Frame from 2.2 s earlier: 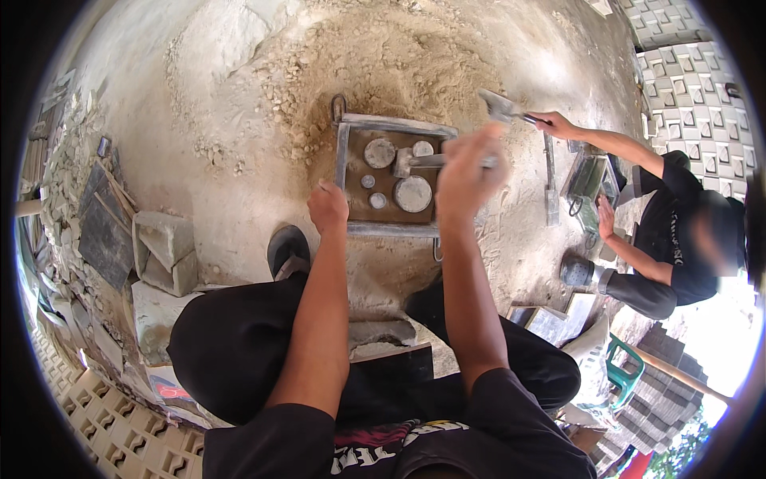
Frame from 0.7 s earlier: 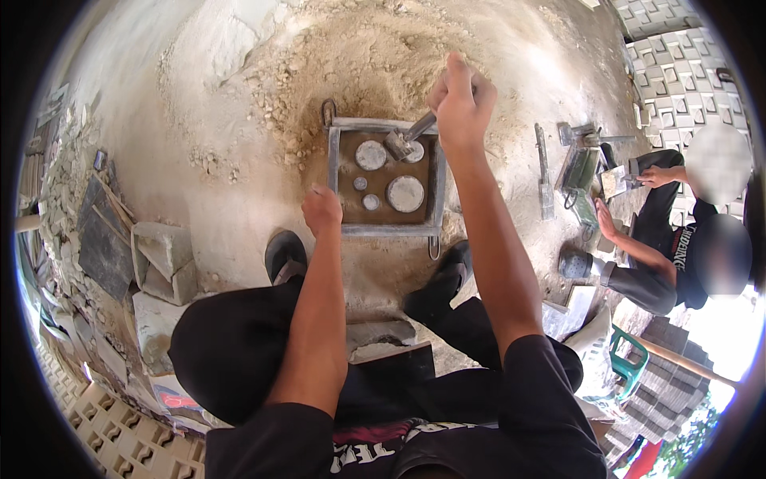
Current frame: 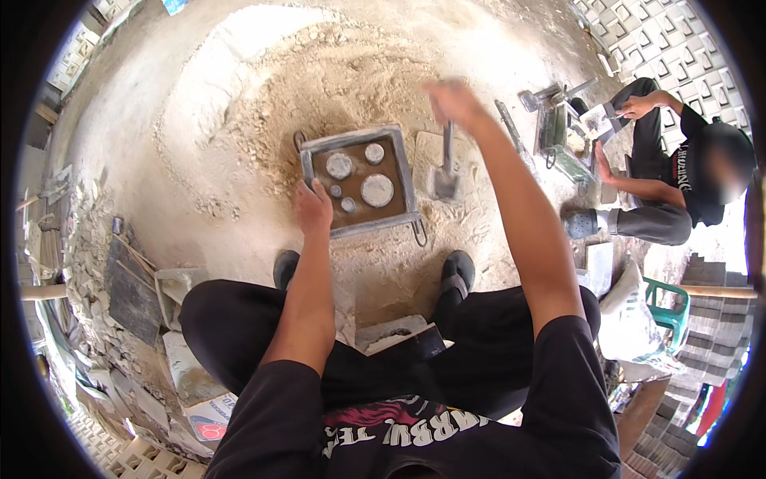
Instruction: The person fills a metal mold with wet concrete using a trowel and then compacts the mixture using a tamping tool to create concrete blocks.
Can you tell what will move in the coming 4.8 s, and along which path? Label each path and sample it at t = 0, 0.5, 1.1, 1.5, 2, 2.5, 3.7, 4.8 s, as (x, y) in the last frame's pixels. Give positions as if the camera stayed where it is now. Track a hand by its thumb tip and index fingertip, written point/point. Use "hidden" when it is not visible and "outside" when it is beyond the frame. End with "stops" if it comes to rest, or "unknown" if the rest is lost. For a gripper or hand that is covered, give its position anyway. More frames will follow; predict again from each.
metal tamping tool with block head: (448, 153) (427, 172) (441, 207) stops
flat rectangular float trowel: (440, 163) (440, 163) (446, 165) (438, 124) (430, 115) (429, 96) (353, 187) (423, 120)
left hand: (315, 183)/(305, 185) (333, 176)/(306, 160) (356, 152)/(340, 127) (355, 160)/(339, 132) (355, 161)/(341, 134) (314, 129)/(313, 130) (296, 173)/(316, 168) (363, 148)/(337, 128)
right hand: (423, 90)/(437, 110) (414, 170)/(426, 178) (439, 162)/(450, 177) (435, 115)/(449, 123) (426, 108)/(440, 115) (433, 94)/(443, 96) (345, 177)/(349, 166) (415, 109)/(425, 112)

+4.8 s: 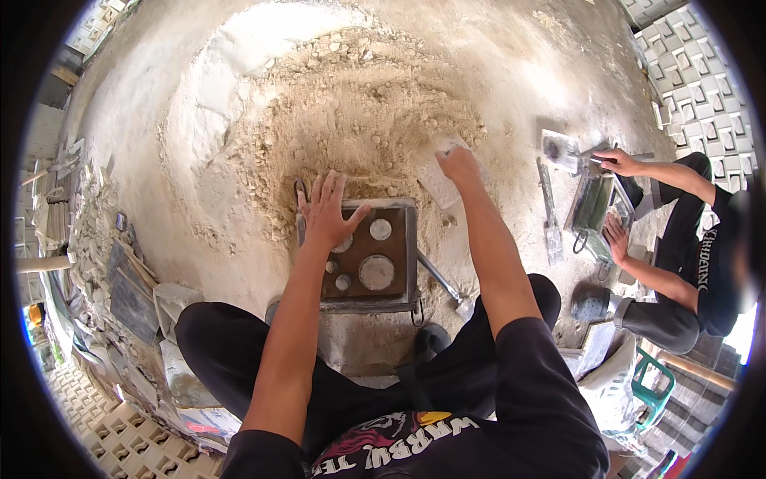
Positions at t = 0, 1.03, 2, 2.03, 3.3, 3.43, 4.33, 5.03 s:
flat rectangular float trowel: (445, 170) (424, 192) (353, 232) (349, 230) (441, 158) (430, 155) (462, 205) (444, 250)
left hand: (367, 208)/(341, 176) (299, 159)/(321, 164) (297, 186)/(328, 187) (297, 187)/(327, 186) unknown
right hand: (438, 154)/(450, 156) (427, 182)/(442, 196) (359, 201)/(355, 201) (358, 201)/(354, 201) (438, 154)/(448, 154) (433, 147)/(443, 146) (480, 211)/(487, 203) (451, 253)/(453, 242)

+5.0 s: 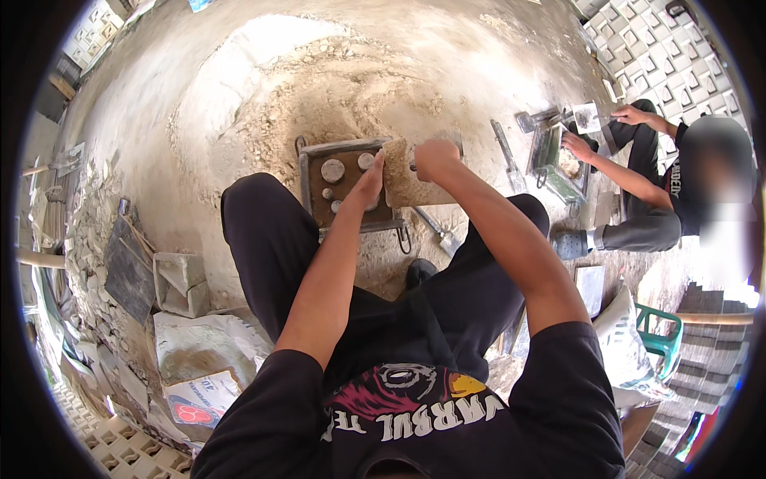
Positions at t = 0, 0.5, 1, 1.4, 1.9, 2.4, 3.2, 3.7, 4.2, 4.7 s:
flat rectangular float trowel: (421, 171) (426, 173) (438, 156) (450, 150) (404, 125) (402, 118) (366, 217) (352, 245) (374, 194) (442, 136)
left hand: (381, 155)/(386, 156) (378, 148)/(384, 160) (361, 147)/(362, 146) (353, 154)/(331, 137) (363, 167)/(335, 143) unknown
right hand: (427, 171)/(427, 166) (418, 171)/(418, 166) (436, 151)/(439, 146) (457, 148)/(461, 143) (409, 121)/(413, 119) (407, 119)/(418, 122) (362, 218)/(377, 241) (356, 223)/(357, 227) (397, 180)/(400, 191) (450, 134)/(460, 128)

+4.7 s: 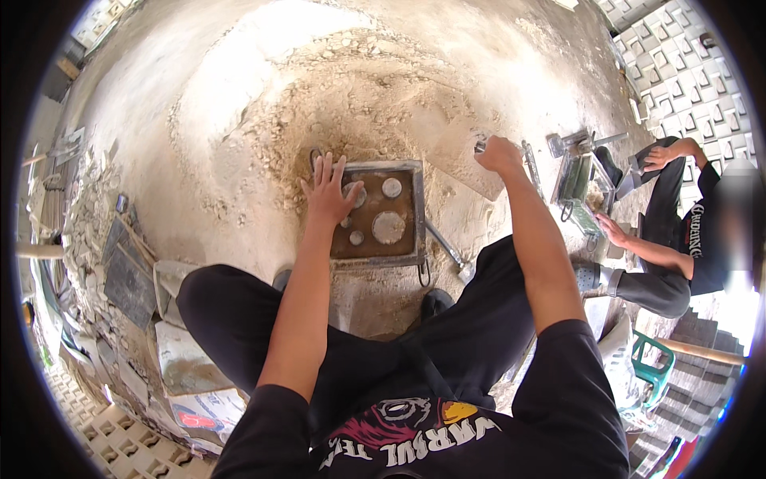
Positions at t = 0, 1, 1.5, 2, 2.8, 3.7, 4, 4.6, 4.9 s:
flat rectangular float trowel: (469, 158) (437, 133) (429, 196) (417, 218) (405, 281) (454, 218) (461, 156) (440, 147) (423, 134)
left hand: (361, 187)/(341, 158) (360, 186)/(341, 159) (344, 177)/(345, 164) (367, 191)/(370, 191) (343, 233)/(338, 245) (378, 230)/(380, 236) (354, 185)/(345, 173) (381, 190)/(354, 157) (378, 192)/(351, 159)
right hand: (478, 158)/(489, 151) (440, 134)/(453, 136) (428, 199)/(449, 191) (406, 223)/(418, 212) (398, 255)/(419, 263) (460, 184)/(466, 206) (465, 160)/(475, 162) (440, 142)/(457, 139) (419, 130)/(436, 133)

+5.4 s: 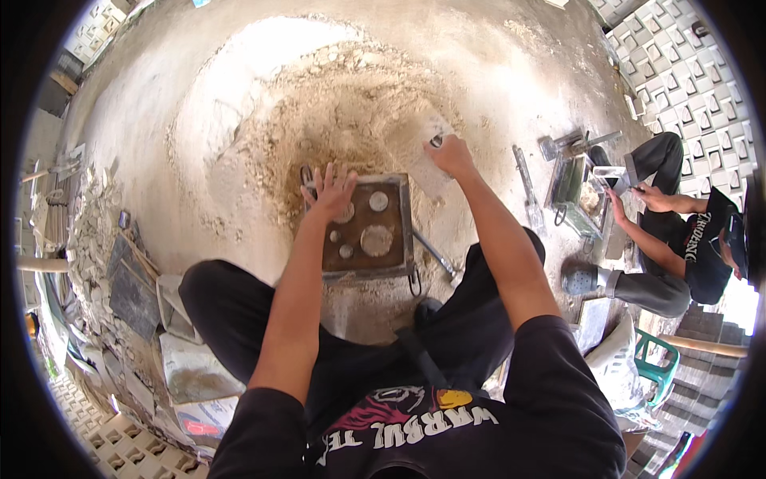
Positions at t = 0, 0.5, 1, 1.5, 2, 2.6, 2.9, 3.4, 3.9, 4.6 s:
flat rectangular float trowel: (424, 146) (380, 248) (372, 261) (419, 213) (454, 206) (440, 187) stops
left hand: (361, 185)/(344, 171) (318, 164)/(343, 186) (335, 212)/(341, 231) (332, 211)/(325, 211) (393, 251)/(390, 217) (358, 229)/(349, 200) (307, 206)/(307, 196) (319, 190)/(316, 192) (348, 202)/(338, 196) (337, 220)/(325, 211)
right hand: (427, 150)/(441, 151) (385, 244)/(384, 263) (357, 260)/(365, 271) (422, 200)/(434, 213) (451, 194)/(455, 198) (414, 177)/(428, 165) (342, 211)/(349, 180) (363, 284)/(350, 254) (357, 279)/(361, 239) (358, 226)/(368, 196)

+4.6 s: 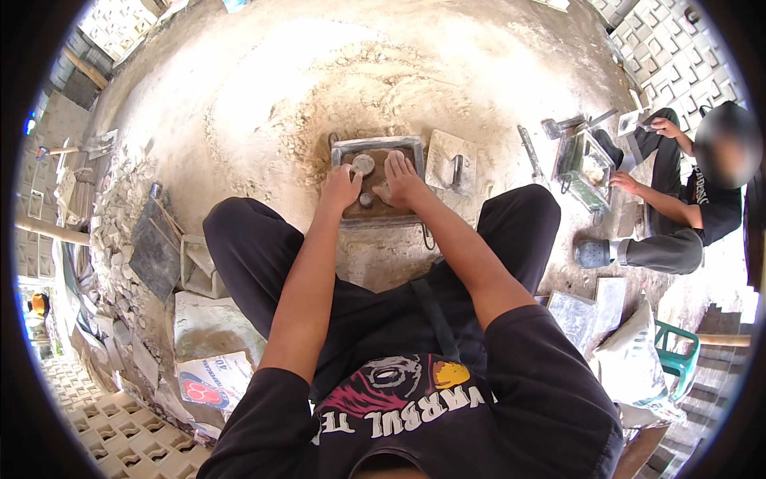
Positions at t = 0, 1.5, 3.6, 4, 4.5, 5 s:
metal tamping tool with block head: hidden (476, 190) (428, 121) (438, 134) (405, 117) (411, 124)
left hand: (361, 174)/(350, 169) (350, 171)/(331, 168) (339, 179)/(342, 200) stops
right hand: (379, 183)/(389, 156) (466, 147)/(469, 168) (430, 116)/(430, 133) (441, 121)/(440, 140) (426, 103)/(427, 133) (429, 105)/(429, 132)

